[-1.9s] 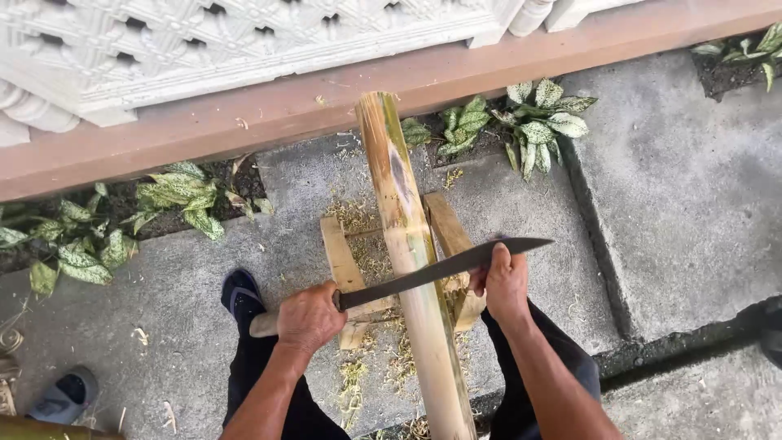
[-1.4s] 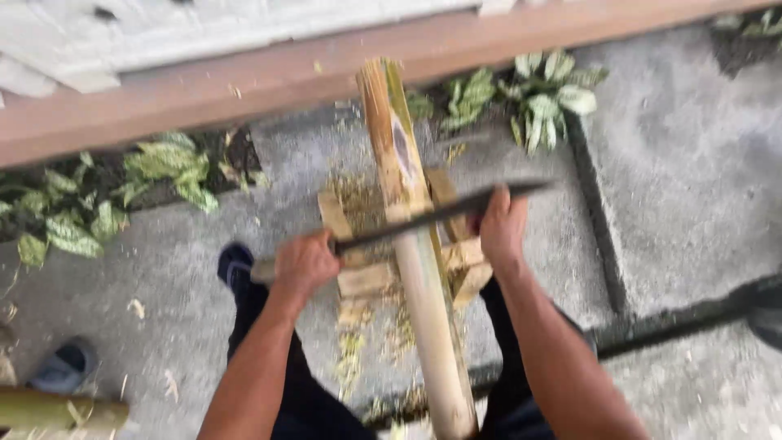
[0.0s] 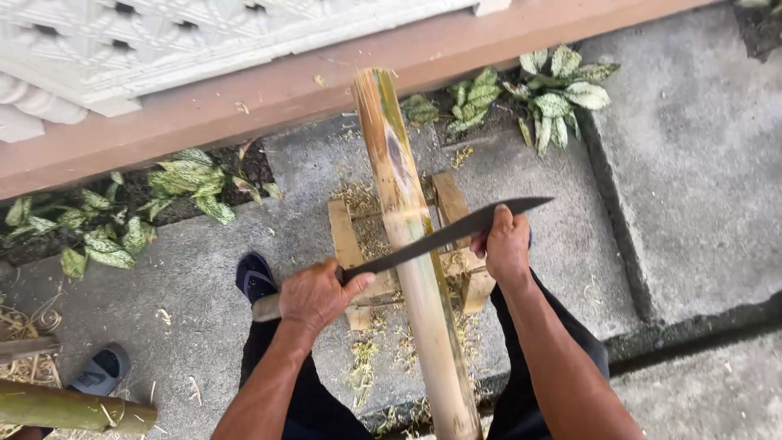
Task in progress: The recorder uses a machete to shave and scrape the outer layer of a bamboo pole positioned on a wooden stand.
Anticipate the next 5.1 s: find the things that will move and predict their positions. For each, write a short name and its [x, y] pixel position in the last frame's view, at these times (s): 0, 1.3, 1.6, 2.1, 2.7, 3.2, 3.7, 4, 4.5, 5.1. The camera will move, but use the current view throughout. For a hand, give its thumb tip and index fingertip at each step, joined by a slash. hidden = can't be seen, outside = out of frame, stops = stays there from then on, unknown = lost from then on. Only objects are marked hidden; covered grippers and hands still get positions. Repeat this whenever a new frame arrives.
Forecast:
machete: [403, 254] [410, 261] [410, 248] [410, 249] [402, 225] [401, 259] [403, 270] [404, 271] [403, 328] [389, 288]
left hand: [372, 283]/[335, 287] [378, 279]/[339, 281] [379, 269]/[341, 273] [379, 266]/[340, 268] [369, 248]/[332, 260] [366, 275]/[332, 277] [366, 282]/[333, 289] [361, 294]/[332, 298] [366, 351]/[329, 360] [355, 320]/[346, 332]
right hand: [501, 205]/[483, 222] [513, 215]/[496, 229] [515, 202]/[496, 220] [512, 207]/[494, 220] [503, 170]/[486, 187] [506, 209]/[484, 226] [508, 210]/[487, 230] [501, 218]/[479, 236] [497, 278]/[481, 292] [461, 260]/[465, 247]

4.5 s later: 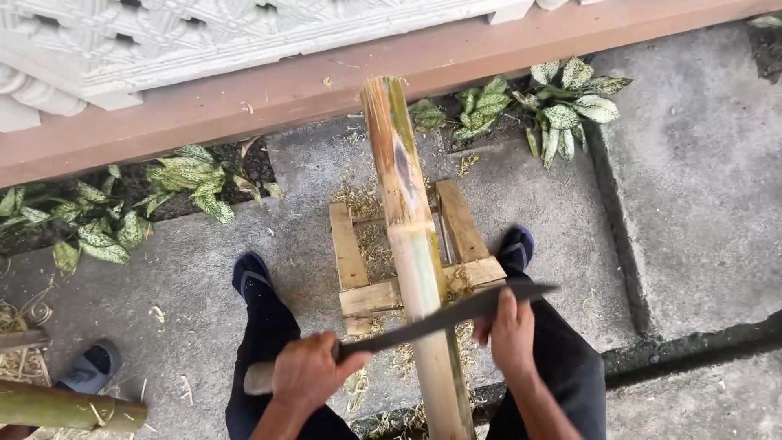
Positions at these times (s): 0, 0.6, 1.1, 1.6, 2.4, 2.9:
machete: [406, 334] [394, 293] [380, 235] [382, 241] [386, 244] [390, 254]
left hand: [368, 355]/[330, 361] [358, 323]/[348, 334] [368, 243]/[333, 255] [360, 254]/[335, 270] [366, 252]/[334, 270] [376, 252]/[343, 275]
right hand: [505, 289]/[488, 302] [469, 268]/[474, 255] [451, 225]/[458, 201] [443, 231]/[449, 204] [446, 224]/[457, 218] [451, 231]/[458, 227]

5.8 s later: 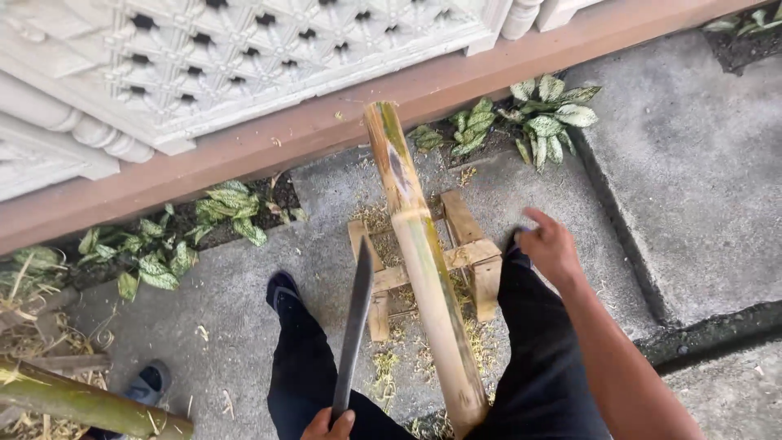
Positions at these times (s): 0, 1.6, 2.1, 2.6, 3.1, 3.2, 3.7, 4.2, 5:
machete: [349, 354] [383, 266] [431, 326] [427, 321] [396, 241] [397, 233] [390, 252] [395, 263] [400, 241]
left hand: [348, 412]/[343, 412] [362, 356]/[344, 342] [380, 359]/[368, 356] [371, 350]/[361, 344] [343, 275]/[332, 273] [343, 266]/[333, 263] [342, 271]/[325, 272] [342, 275]/[333, 273] [343, 257]/[332, 263]

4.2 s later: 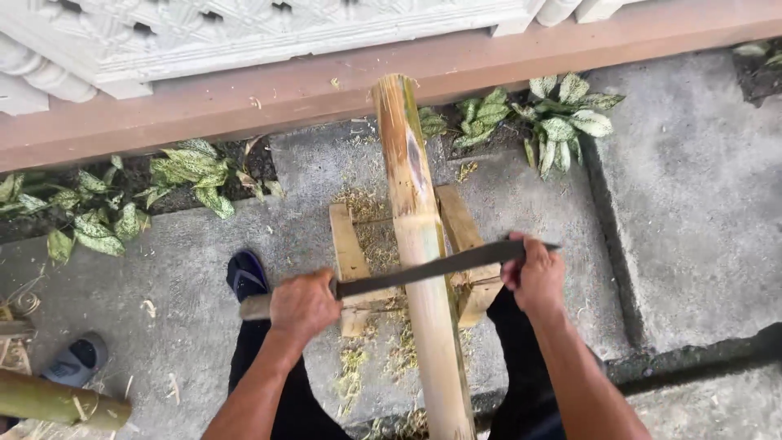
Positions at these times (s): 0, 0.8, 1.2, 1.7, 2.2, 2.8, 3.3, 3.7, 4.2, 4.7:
machete: [401, 276] [409, 252] [407, 281] [413, 237] [405, 256] [374, 277] [366, 285] [366, 294] [376, 287] [363, 286]
left hand: [340, 282]/[329, 279] [344, 264]/[330, 269] [342, 298]/[333, 289] [350, 267]/[336, 264] [353, 301]/[337, 292] [391, 347]/[384, 343] [399, 356]/[391, 358] [403, 363]/[394, 364] [400, 355]/[389, 356] [376, 319]/[377, 330]
right hand: [525, 227]/[509, 222] [537, 212]/[517, 211] [529, 231]/[511, 231] [536, 192]/[516, 191] [509, 187]/[488, 191] [437, 356]/[435, 324] [433, 367]/[438, 328] [416, 355]/[464, 317] [443, 351]/[466, 317] [489, 324]/[485, 308]

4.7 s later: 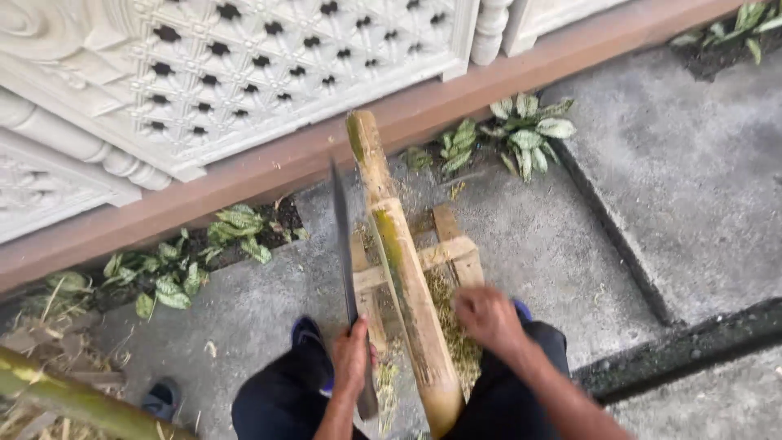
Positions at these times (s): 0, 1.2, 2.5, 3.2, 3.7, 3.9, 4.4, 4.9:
machete: [349, 291] [359, 228] [388, 312] [395, 381] [359, 240] [355, 223] [361, 257] [380, 335]
left hand: [363, 317]/[367, 330] [340, 242]/[329, 257] [377, 325]/[355, 335] [388, 387]/[364, 395] [348, 253]/[335, 268] [345, 236]/[331, 250] [351, 269]/[335, 280] [367, 348]/[347, 358]
right hand: [455, 303]/[452, 292] [413, 202]/[422, 191] [445, 294]/[456, 277] [464, 359]/[475, 337] [413, 218]/[424, 207] [411, 202]/[421, 188] [416, 237]/[427, 219] [437, 319]/[451, 298]

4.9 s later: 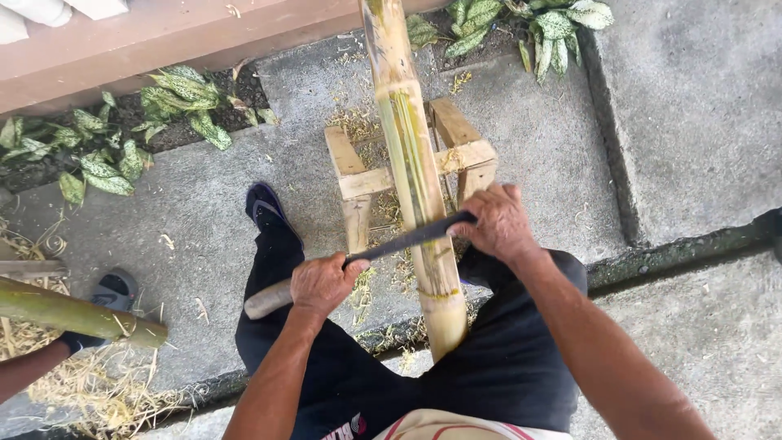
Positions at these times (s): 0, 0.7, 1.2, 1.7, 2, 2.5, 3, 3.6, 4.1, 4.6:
machete: [382, 249] [369, 151] [368, 145] [395, 258] [396, 295] [365, 115] [381, 166] [398, 296] [373, 143] [389, 253]
left hand: [367, 262]/[343, 271] [353, 164]/[330, 180] [353, 159]/[330, 175] [380, 270]/[353, 280] [383, 305]/[353, 312] [349, 129]/[327, 150] [364, 182]/[337, 194] [384, 305]/[355, 314] [355, 160]/[330, 173] [374, 256]/[346, 271]
right hand: [448, 236]/[464, 214] [438, 136]/[453, 124] [437, 122]/[458, 106] [464, 243]/[479, 222] [468, 284]/[483, 262] [436, 101]/[451, 85] [442, 154]/[463, 128] [466, 285]/[481, 260] [435, 137]/[458, 109] [455, 237]/[476, 211]

